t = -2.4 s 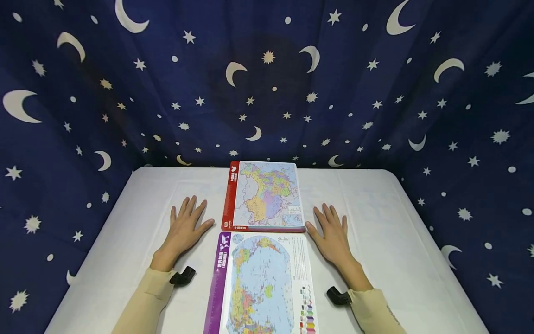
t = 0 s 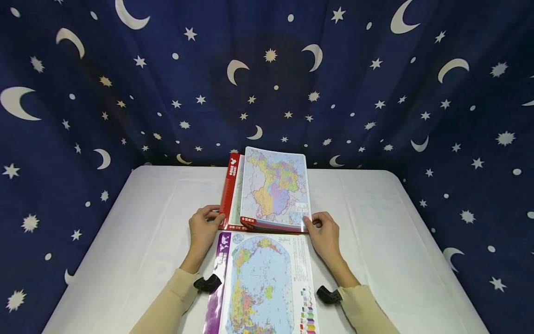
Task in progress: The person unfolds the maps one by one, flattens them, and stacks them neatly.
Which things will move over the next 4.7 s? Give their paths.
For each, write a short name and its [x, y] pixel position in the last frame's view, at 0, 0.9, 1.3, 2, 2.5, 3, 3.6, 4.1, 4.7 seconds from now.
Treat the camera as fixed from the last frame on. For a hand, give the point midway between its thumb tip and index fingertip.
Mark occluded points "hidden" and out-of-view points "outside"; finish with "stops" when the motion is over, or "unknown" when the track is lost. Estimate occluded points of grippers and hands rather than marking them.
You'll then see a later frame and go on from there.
left hand: [230, 211] [222, 211] [211, 212] [197, 213] [189, 214] [181, 214] [172, 215] [165, 215] [159, 214]
right hand: [316, 220] [326, 220] [330, 220] [337, 220] [338, 220] [345, 221] [354, 221] [361, 220] [370, 220]

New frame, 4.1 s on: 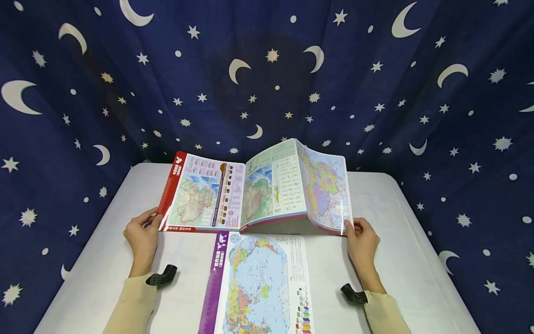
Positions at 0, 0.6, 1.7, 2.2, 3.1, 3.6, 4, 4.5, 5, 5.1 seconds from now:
red-edged folding map of China: [265, 189] [264, 191] [263, 195] [262, 196] [272, 201] [270, 207] stops
left hand: [164, 212] [157, 211] [151, 214] [152, 215] [145, 225] [167, 241] [185, 254] [206, 272] [218, 295] [219, 295]
right hand: [359, 222] [368, 221] [377, 222] [380, 225] [379, 237] [367, 253] [351, 264] [326, 277] [318, 292] [318, 293]

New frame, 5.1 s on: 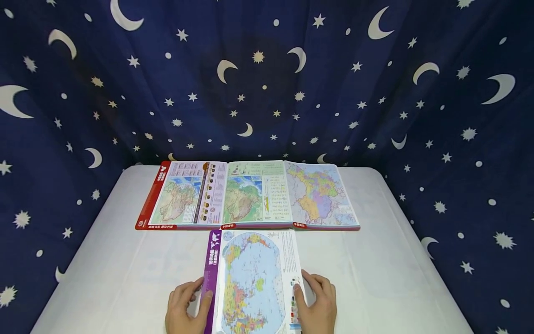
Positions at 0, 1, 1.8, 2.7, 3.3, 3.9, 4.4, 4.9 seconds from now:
purple-edged folding world map: [251, 283] [254, 282] [250, 276] [252, 254] [252, 240] [252, 227] [251, 217] [251, 210]
left hand: [214, 288] [216, 296] [212, 285] [214, 257] [215, 244] [215, 231] [217, 220] [218, 213]
right hand: [308, 282] [313, 283] [308, 271] [304, 256] [303, 246] [299, 233] [297, 223] [297, 214]

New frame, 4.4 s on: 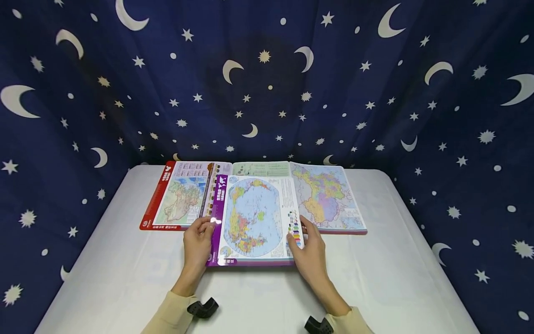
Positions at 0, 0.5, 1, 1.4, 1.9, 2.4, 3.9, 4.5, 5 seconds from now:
purple-edged folding world map: [255, 219] [256, 211] [255, 204] [256, 202] [254, 206] [254, 207] [260, 201] [261, 198] [266, 196]
left hand: [221, 222] [223, 214] [223, 208] [224, 207] [224, 207] [225, 220] [213, 217] [201, 213] [184, 212]
right hand: [303, 226] [303, 217] [302, 211] [303, 211] [303, 218] [302, 220] [320, 215] [329, 215] [335, 217]

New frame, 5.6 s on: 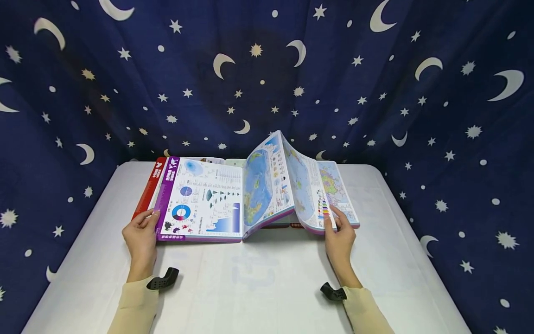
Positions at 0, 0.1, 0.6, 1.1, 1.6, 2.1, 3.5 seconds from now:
left hand: [163, 210] [162, 210] [156, 207] [146, 206] stops
right hand: [339, 213] [340, 213] [349, 211] [356, 210] [361, 209] [364, 206] [367, 212]

